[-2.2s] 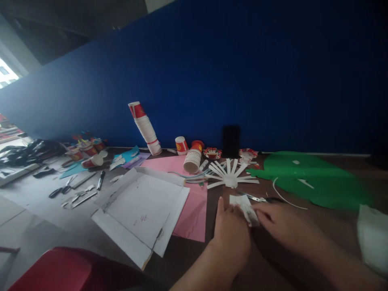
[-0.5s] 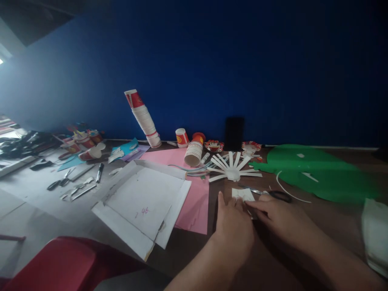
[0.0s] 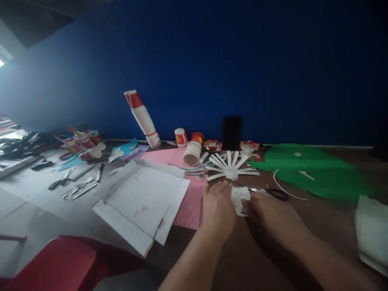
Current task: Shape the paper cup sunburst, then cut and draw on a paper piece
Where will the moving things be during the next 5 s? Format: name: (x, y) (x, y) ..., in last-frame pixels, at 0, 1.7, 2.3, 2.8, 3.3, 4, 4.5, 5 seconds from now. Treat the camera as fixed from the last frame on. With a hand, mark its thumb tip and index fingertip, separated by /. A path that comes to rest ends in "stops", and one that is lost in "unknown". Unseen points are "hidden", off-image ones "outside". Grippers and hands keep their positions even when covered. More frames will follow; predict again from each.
left hand: (227, 197)/(232, 187) (236, 206)/(242, 201) (236, 208)/(241, 200) stops

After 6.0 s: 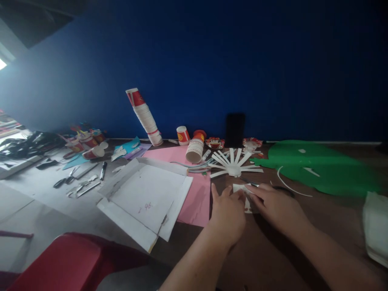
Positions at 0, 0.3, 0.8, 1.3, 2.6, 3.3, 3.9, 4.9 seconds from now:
left hand: (239, 206)/(245, 197) (238, 204)/(247, 196) (232, 194)/(241, 192) unknown
right hand: (250, 192)/(244, 190) (248, 195)/(244, 198) (248, 197)/(247, 200) (246, 197)/(241, 195) (249, 198)/(243, 192) (250, 198)/(241, 192) (255, 194)/(245, 182) (261, 190)/(249, 184)

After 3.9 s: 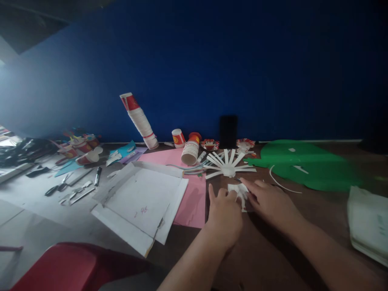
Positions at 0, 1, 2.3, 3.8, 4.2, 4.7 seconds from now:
small white paper piece with cut-outs: (240, 196) (243, 197) (239, 193) (244, 191) (243, 192) (245, 188)
left hand: (239, 205)/(239, 204) (237, 208)/(240, 204) (236, 205)/(241, 201) (244, 188)/(240, 190) (240, 190)/(239, 189) (181, 187)/(180, 184)
right hand: (249, 193)/(239, 182) (254, 189)/(243, 183) (243, 192)/(242, 183) (241, 185)/(238, 186) stops

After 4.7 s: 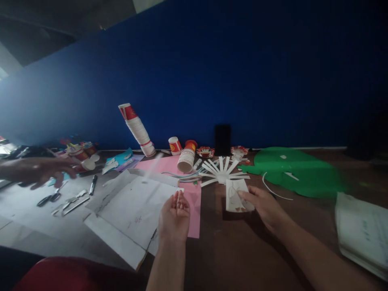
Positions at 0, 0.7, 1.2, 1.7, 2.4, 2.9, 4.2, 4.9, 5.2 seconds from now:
small white paper piece with cut-outs: (238, 196) (240, 194) (238, 195) (236, 202) (234, 219) (236, 220) (232, 220) (231, 220) (240, 221)
white pen: hidden hidden hidden (201, 166) (210, 166) (212, 168) (210, 172) (210, 171) (213, 169)
white paper cup sunburst: (222, 177) (233, 177) (232, 175) (238, 175) stops
left hand: (177, 196)/(175, 192) (212, 192)/(218, 193) (209, 191)/(213, 192) (195, 176)/(196, 175) (204, 175)/(205, 176) (205, 176)/(206, 177) (203, 181)/(204, 181) (203, 180)/(204, 180) (207, 178)/(208, 178)
right hand: (236, 192)/(236, 192) (239, 189)/(239, 191) (236, 191)/(236, 193) (235, 198)/(235, 199) (238, 216)/(241, 219) (242, 212)/(238, 202) (239, 217)/(235, 221) (234, 214)/(235, 223) (246, 190)/(243, 190)

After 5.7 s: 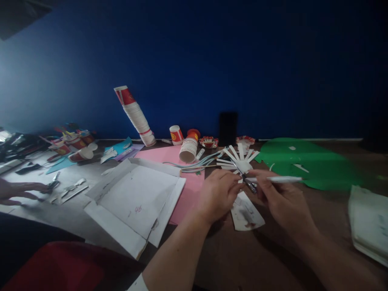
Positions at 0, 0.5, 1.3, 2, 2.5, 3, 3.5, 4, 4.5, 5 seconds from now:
white pen: (274, 179) (272, 187) (267, 202) (267, 206) (259, 209) (257, 217) (257, 218) (255, 217) (263, 210) (260, 217)
left hand: (241, 182)/(242, 181) (231, 193)/(236, 196) (236, 207)/(240, 208) (244, 212)/(246, 215) (241, 214)/(241, 220) (240, 217)/(242, 219) (241, 218)/(243, 219) (239, 218)/(243, 219) (240, 217)/(243, 220) (247, 225)/(242, 220)
right hand: (257, 173)/(248, 175) (257, 177)/(254, 173) (257, 196)/(252, 189) (252, 201)/(256, 198) (253, 207)/(253, 203) (265, 210)/(247, 206) (262, 211)/(245, 207) (261, 213)/(244, 207) (255, 206)/(253, 203) (252, 207)/(252, 208)

